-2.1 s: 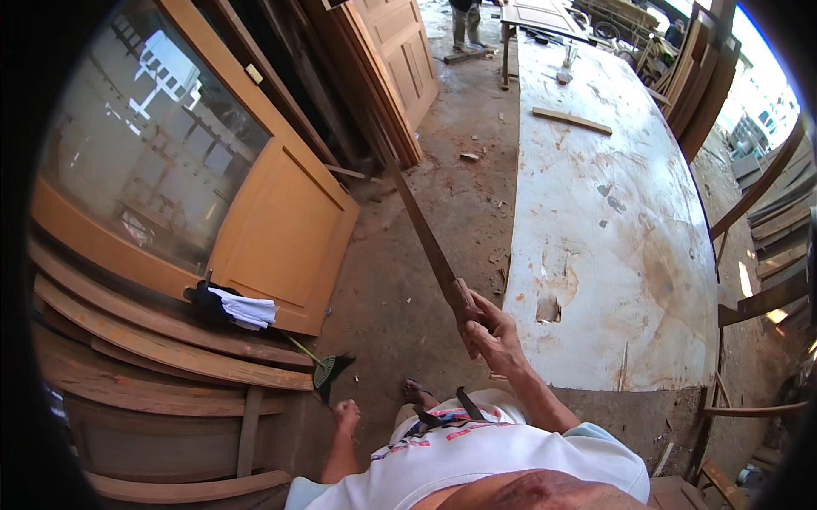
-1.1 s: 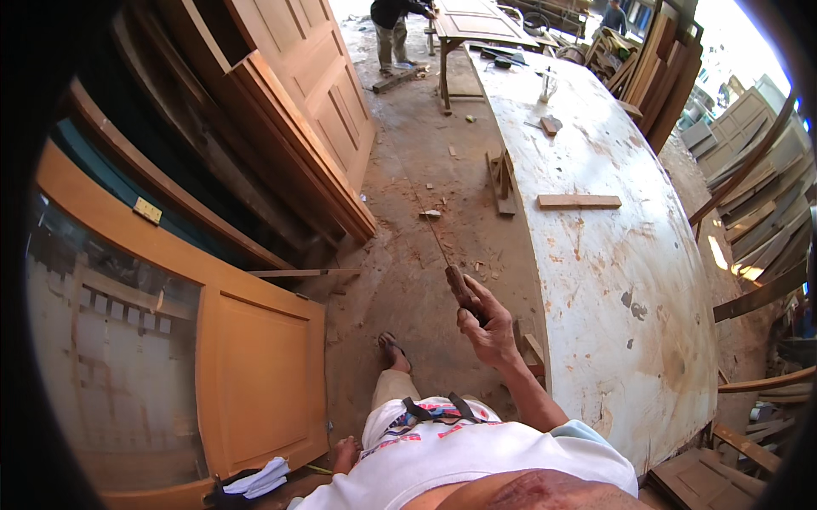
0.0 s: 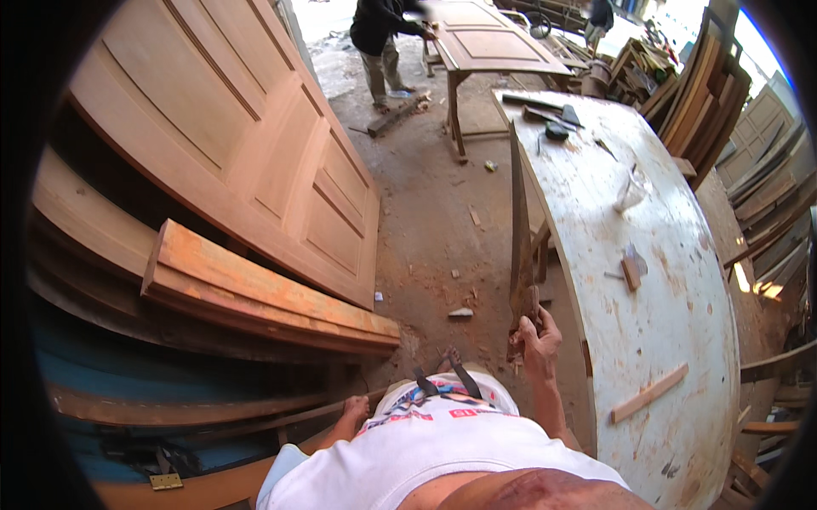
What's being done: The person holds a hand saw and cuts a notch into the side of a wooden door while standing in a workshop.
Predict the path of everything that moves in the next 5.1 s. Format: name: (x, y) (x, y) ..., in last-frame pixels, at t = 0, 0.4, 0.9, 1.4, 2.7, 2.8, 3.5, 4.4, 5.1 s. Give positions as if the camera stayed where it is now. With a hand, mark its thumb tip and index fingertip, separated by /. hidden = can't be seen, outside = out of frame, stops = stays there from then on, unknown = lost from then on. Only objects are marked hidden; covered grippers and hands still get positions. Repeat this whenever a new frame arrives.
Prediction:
hand saw with wooden handle: (521, 242) (515, 136) (476, 112) (477, 64) (471, 20) (468, 21) (448, 17) (419, 35) (414, 37)
left hand: (368, 397)/(369, 403) (382, 347)/(380, 349) (374, 255)/(374, 264) (347, 218)/(347, 224) (371, 127)/(372, 132) (369, 118)/(370, 123) (363, 120)/(363, 125) (369, 66)/(367, 69) (437, 27)/(440, 25)
right hand: (525, 319)/(528, 306) (513, 213)/(521, 199) (479, 157)/(484, 157) (472, 99)/(470, 104) (463, 39)/(467, 39) (460, 38)/(463, 39) (448, 30)/(443, 33) (414, 42)/(411, 47) (401, 44)/(405, 48)

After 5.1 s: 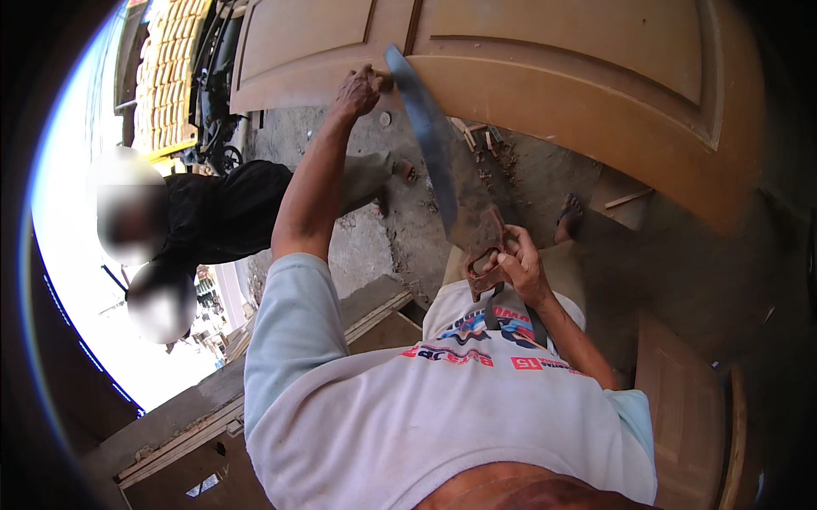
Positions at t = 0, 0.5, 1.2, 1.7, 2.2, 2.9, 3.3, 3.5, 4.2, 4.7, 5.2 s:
hand saw with wooden handle: (453, 178) (444, 192) (413, 201) (409, 189) (415, 182) (416, 177) (416, 171) (412, 175) (419, 164) stops
left hand: (381, 76)/(367, 63) (382, 73)/(372, 73) (398, 44)/(385, 42) (402, 60)/(387, 51) (407, 60)/(395, 49) (408, 61)/(394, 47) (413, 67)/(401, 60) (412, 64)/(401, 60) (416, 67)/(406, 60) (410, 58)/(403, 47) (414, 62)/(407, 50)
right hand: (504, 253)/(500, 231) (494, 282)/(489, 237) (437, 262)/(426, 272) (420, 252)/(408, 258) (425, 237)/(413, 246) (426, 231)/(414, 240) (424, 226)/(415, 232) (422, 231)/(414, 235) (426, 215)/(417, 222) (422, 221)/(413, 229) (430, 222)/(418, 231)

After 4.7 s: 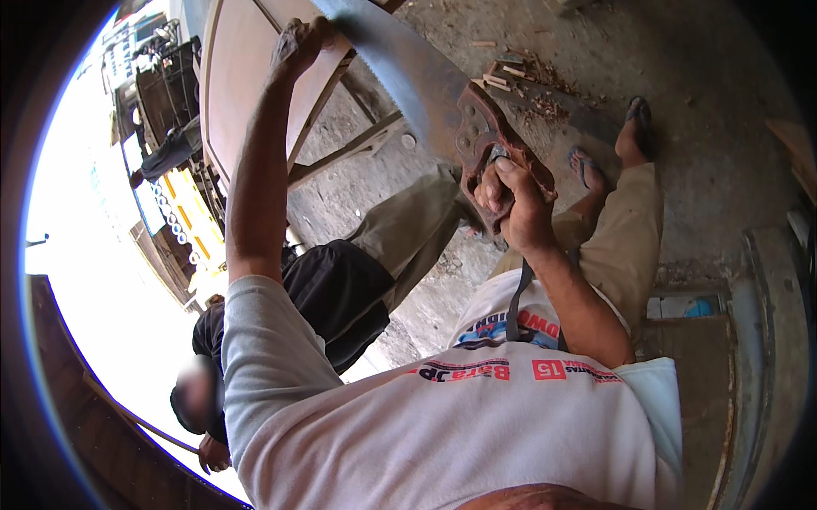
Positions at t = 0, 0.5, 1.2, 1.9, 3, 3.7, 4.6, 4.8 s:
hand saw with wooden handle: (428, 87) (436, 85) (435, 90) (412, 68) (436, 83) (425, 54) (418, 59) (434, 90)
left hand: (328, 22)/(318, 26) (332, 18)/(321, 22) (333, 18)/(327, 34) (321, 22)/(314, 28) (327, 12)/(314, 20) (326, 10)/(311, 5) stops
right hand: (506, 159)/(502, 182) (519, 152)/(512, 180) (524, 162)/(515, 181) (490, 130)/(489, 152) (529, 162)/(524, 187) (523, 125)/(518, 149) (509, 135)/(506, 159) (525, 163)/(519, 193)

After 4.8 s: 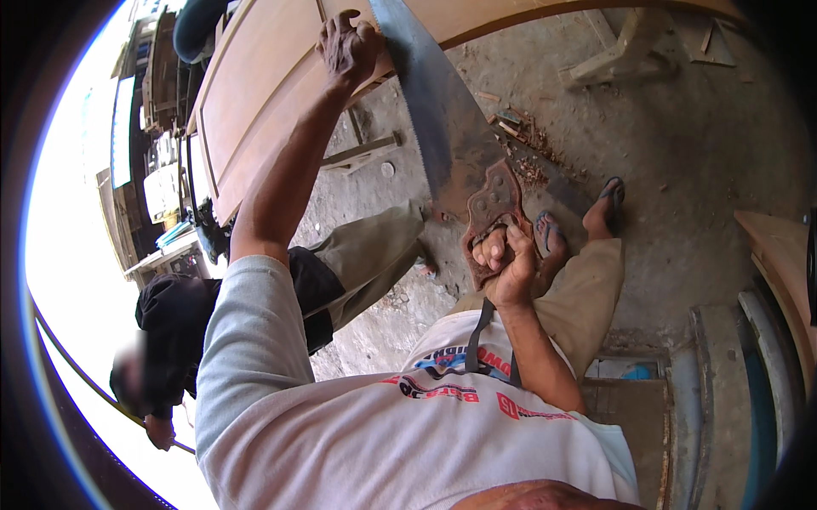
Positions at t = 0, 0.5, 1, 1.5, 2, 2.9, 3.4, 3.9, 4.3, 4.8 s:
hand saw with wooden handle: (452, 134) (444, 112) (441, 94) (449, 97) (451, 117) (448, 142) (442, 129) (429, 96) (435, 102) (442, 83)
left hand: (369, 25)/(356, 11) (368, 22)/(358, 14) (369, 24)/(356, 10) (366, 24)/(355, 12) (364, 27)/(354, 13) (361, 28)/(353, 11) (359, 24)/(352, 10) (365, 25)/(358, 11) (365, 22)/(357, 7) (382, 14)/outside
right hand: (515, 219)/(503, 244) (500, 199)/(490, 201) (496, 183)/(487, 191) (517, 186)/(510, 204) (527, 200)/(517, 210) (511, 226)/(503, 241) (498, 219)/(491, 231) (481, 188)/(475, 206) (484, 195)/(478, 207) (485, 172)/(478, 184)

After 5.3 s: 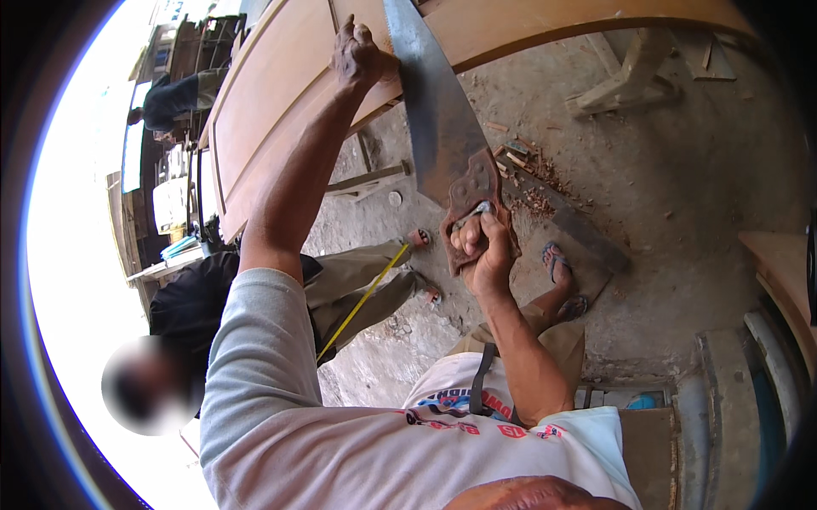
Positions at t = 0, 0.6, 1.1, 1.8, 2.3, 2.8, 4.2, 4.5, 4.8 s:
hand saw with wooden handle: (443, 125) (461, 142) (460, 141) (443, 123) (454, 155) (469, 166) (469, 114) (485, 150) (470, 148)
left hand: (361, 26)/(353, 17) (364, 21)/(354, 14) (367, 19)/(359, 14) (375, 41)/(350, 20) (378, 33)/(361, 17) (380, 41)/(359, 17) (375, 16)/(365, 8) (381, 12)/(370, 7) (373, 16)/(361, 10)
right hand: (491, 220)/(483, 239) (522, 238)/(512, 243) (519, 223)/(511, 244) (490, 202)/(485, 220) (502, 232)/(496, 242) (518, 252)/(509, 260) (535, 189)/(528, 195) (548, 238)/(532, 223) (528, 232)/(524, 252)

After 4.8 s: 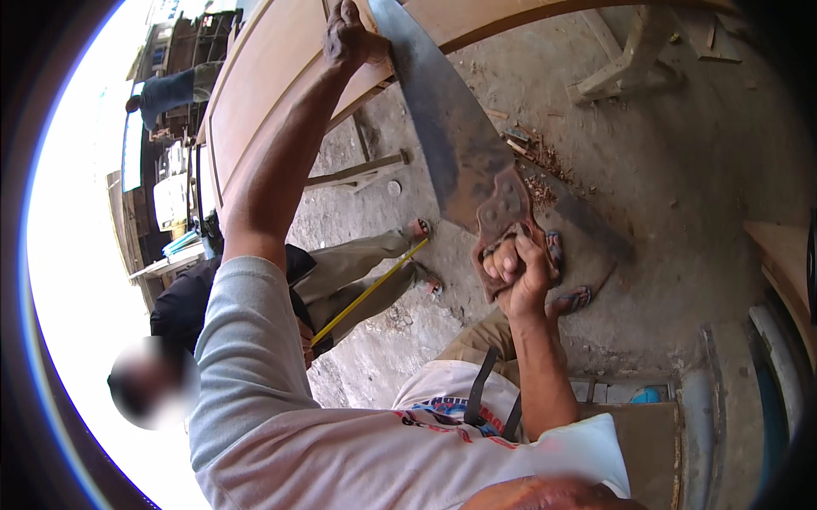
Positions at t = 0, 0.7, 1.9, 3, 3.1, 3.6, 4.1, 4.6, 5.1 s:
hand saw with wooden handle: (460, 138) (449, 115) (440, 111) (454, 141) (461, 139) (449, 115) (459, 108) (444, 111) (447, 119)
left hand: outside (374, 33)/outside (382, 38)/outside (372, 17)/outside (374, 14)/outside (389, 37)/outside (400, 34)/outside (380, 34)/outside (380, 34)/outside
right hand: (525, 233)/(521, 256) (519, 203)/(509, 229) (492, 202)/(487, 228) (519, 241)/(513, 264) (524, 239)/(516, 256) (514, 215)/(505, 230) (501, 196)/(494, 222) (494, 212)/(488, 239) (514, 217)/(507, 239)

